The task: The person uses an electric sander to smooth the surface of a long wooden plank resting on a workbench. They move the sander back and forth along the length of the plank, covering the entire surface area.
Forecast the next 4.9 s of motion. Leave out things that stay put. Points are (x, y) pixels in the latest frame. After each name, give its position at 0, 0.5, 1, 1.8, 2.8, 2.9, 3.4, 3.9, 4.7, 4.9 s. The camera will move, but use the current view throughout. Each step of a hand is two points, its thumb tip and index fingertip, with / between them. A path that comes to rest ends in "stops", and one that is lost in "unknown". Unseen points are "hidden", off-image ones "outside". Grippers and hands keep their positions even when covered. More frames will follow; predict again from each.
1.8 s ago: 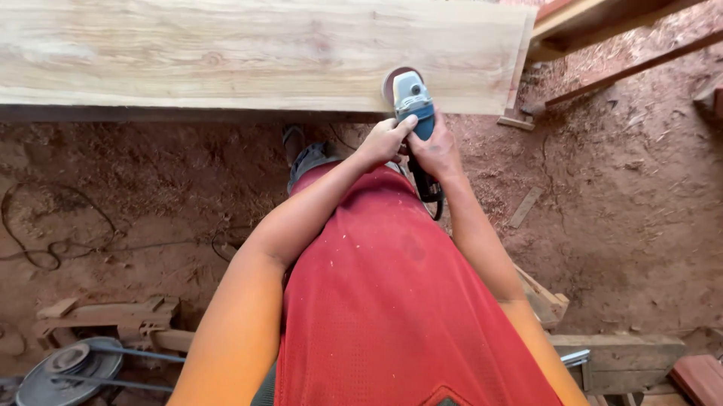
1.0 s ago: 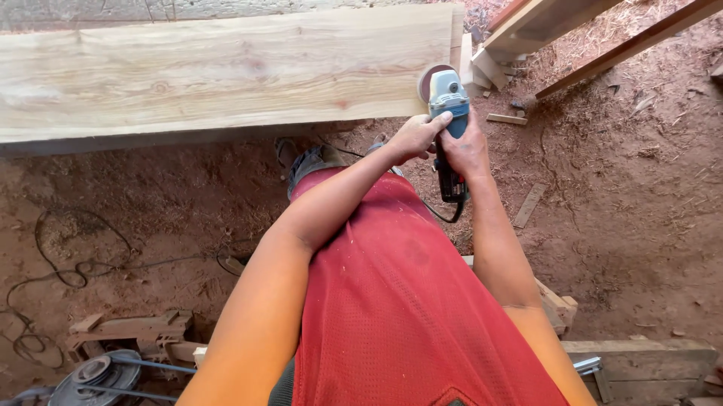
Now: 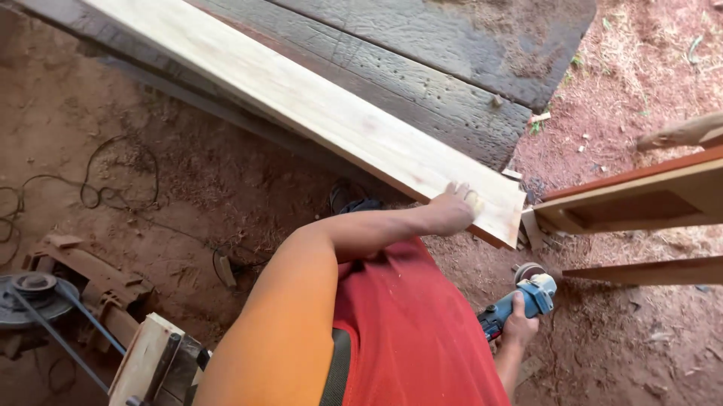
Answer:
blue and silver electric disc sander: (517, 302) (518, 306) (514, 334) (529, 284) (518, 251) (527, 241) (548, 238) (531, 250) (503, 268) (501, 256)
long pale wooden plank: (299, 99) (345, 66) (335, 97) (352, 123) (445, 170) stops
left hand: (459, 208)/(476, 207) (531, 153)/(516, 125) (503, 188)/(488, 175) (372, 176)/(372, 174) (401, 259)/(403, 258) (449, 261)/(448, 258) (555, 228)/(550, 234) (532, 240)/(528, 245) (500, 263)/(501, 266) (500, 253)/(500, 256)
right hand: (518, 293)/(520, 307) (516, 295)/(520, 309) (509, 299)/(514, 313) (511, 274)/(534, 281) (495, 255)/(519, 245) (506, 252)/(529, 234) (529, 251)/(543, 235) (516, 260)/(523, 246) (500, 279)/(498, 252) (494, 265)/(496, 241)

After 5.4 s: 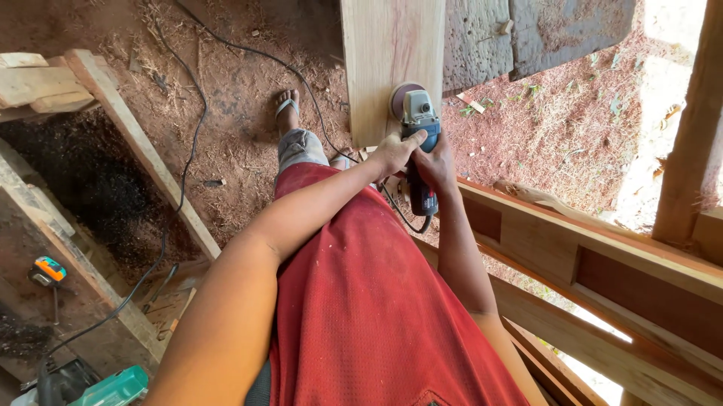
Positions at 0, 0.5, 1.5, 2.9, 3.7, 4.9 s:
blue and silver electric disc sander: (421, 138) (443, 135) (413, 153) (376, 126) (364, 61) (424, 39)
left hand: (442, 130)/(424, 141) (461, 130)/(439, 137) (420, 149)/(415, 168) (380, 116)/(376, 130) (370, 44)/(368, 71) (435, 18)/(419, 47)
right hand: (406, 136)/(420, 132) (429, 133)/(440, 131) (402, 153)/(413, 148) (360, 125)/(380, 124) (347, 55)/(365, 56) (403, 28)/(419, 34)

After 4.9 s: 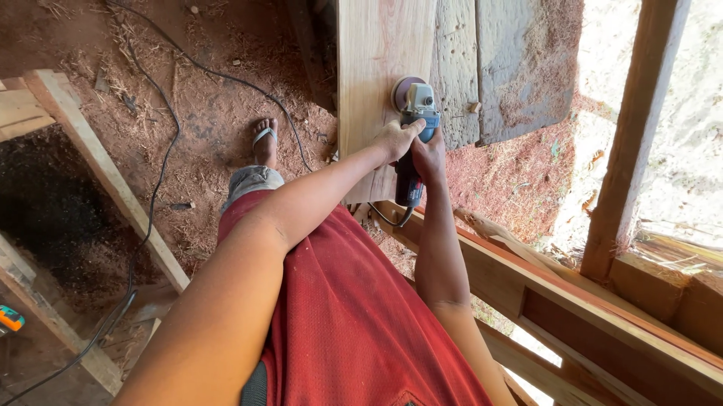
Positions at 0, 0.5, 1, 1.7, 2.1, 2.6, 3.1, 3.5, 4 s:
blue and silver electric disc sander: (418, 130) (426, 142) (388, 158) (406, 152) (423, 176) (377, 186) (399, 181) (421, 173) (422, 203)
left hand: (430, 119)/(411, 130) (442, 134)/(419, 139) (392, 147)/(382, 157) (414, 146)/(399, 152) (443, 174)/(423, 175) (380, 182)/(372, 190) (406, 176)/(396, 185) (434, 169)/(415, 177) (439, 204)/(419, 203)
right hand: (401, 123)/(413, 124) (411, 133)/(423, 137) (367, 155)/(378, 156) (392, 149)/(401, 145) (414, 170)/(423, 171) (370, 187)/(383, 179) (388, 177)/(398, 174) (408, 167)/(417, 169) (411, 197)/(416, 196)

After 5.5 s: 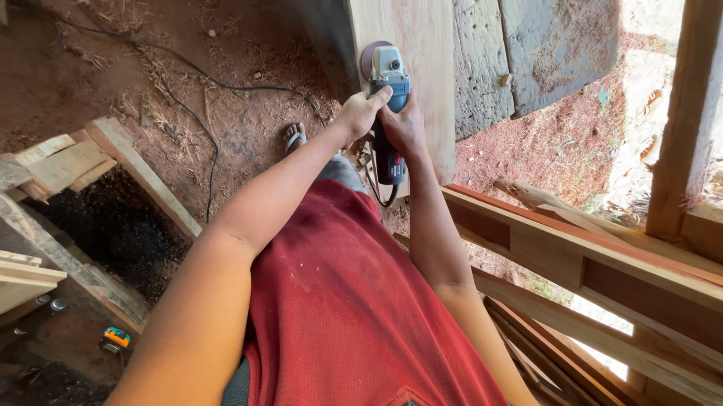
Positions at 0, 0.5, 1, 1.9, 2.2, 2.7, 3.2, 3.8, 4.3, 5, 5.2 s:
blue and silver electric disc sander: (390, 98) (429, 79) (459, 79) (379, 88) (368, 50) (404, 9) (442, 14) (395, 54) (406, 31) (442, 76) (421, 91)
left hand: (394, 85)/(390, 106) (435, 67)/(421, 87) (467, 68)/(448, 87) (389, 75)/(373, 95) (377, 35)/(361, 64) outside/(400, 25) (456, 0)/(432, 32) (404, 39)/(387, 61) (418, 15)/(400, 46) (460, 64)/(431, 82) (441, 80)/(414, 98)
right hand: (376, 91)/(390, 95) (412, 73)/(424, 77) (447, 71)/(456, 79) (370, 77)/(381, 85) (355, 39)/(367, 51) outside/(400, 13) outside/(434, 10) (386, 40)/(398, 53) (391, 15)/(400, 28) (432, 63)/(441, 74) (409, 79)/(414, 94)

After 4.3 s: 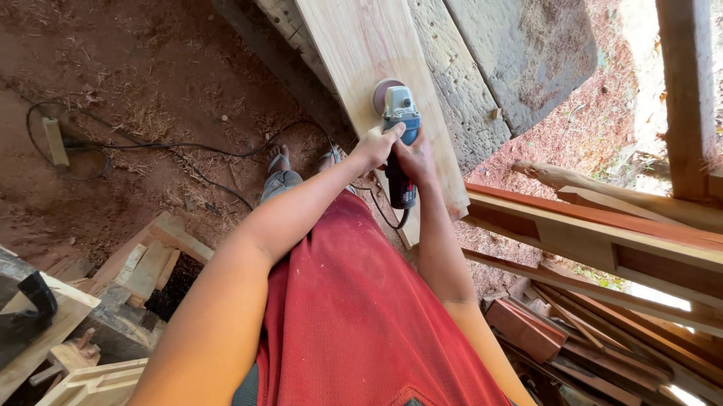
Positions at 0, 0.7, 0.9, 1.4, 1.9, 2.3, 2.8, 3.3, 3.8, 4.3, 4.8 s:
blue and silver electric disc sander: (401, 132) (440, 153) (425, 169) (401, 154) (423, 159) (373, 139) (349, 96) (357, 57) (393, 40) (411, 46) (353, 72)
left hand: (409, 123)/(398, 137) (453, 147)/(431, 155) (441, 164)/(421, 172) (404, 148)/(392, 159) (435, 155)/(416, 164) (379, 133)/(372, 143) (356, 85)/(351, 100) (360, 42)/(356, 65) (399, 28)/(389, 54) (422, 35)/(403, 61) (357, 60)/(345, 84)
right hand: (387, 128)/(395, 128) (429, 146)/(438, 147) (413, 161)/(419, 168) (392, 146)/(402, 146) (412, 153)/(418, 154) (361, 132)/(372, 132) (333, 91)/(349, 95) (337, 52)/(351, 56) (374, 26)/(388, 38) (400, 28)/(407, 42) (346, 66)/(357, 76)

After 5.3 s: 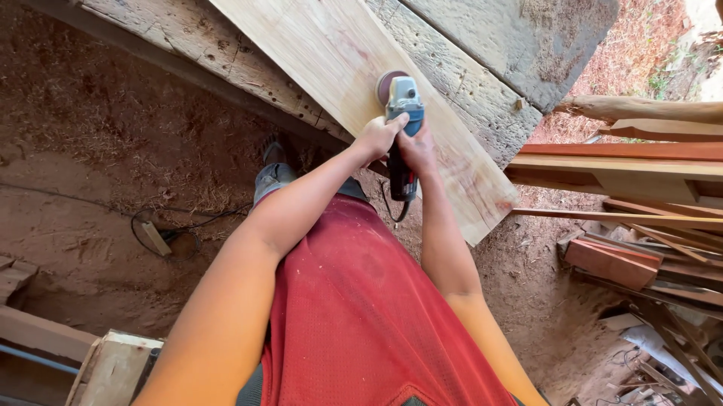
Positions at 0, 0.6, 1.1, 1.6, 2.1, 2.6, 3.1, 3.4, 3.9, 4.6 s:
blue and silver electric disc sander: (404, 122) (438, 140) (411, 166) (426, 155) (441, 151) (402, 159) (370, 141) (348, 129) (325, 88) (341, 50)
left hand: (413, 115)/(400, 129) (447, 134)/(428, 142) (415, 161)/(401, 170) (436, 150)/(419, 160) (450, 146)/(432, 154) (412, 153)/(402, 162) (372, 137)/(368, 152) (351, 123)/(352, 140) (327, 73)/(333, 92) (346, 38)/(350, 64)
right hand: (393, 117)/(404, 119) (429, 135)/(438, 134) (403, 164)/(412, 166) (421, 154)/(429, 153) (432, 147)/(440, 146) (395, 158)/(404, 156) (357, 137)/(370, 134) (336, 129)/(350, 124) (307, 89)/(321, 85) (306, 51)/(328, 53)

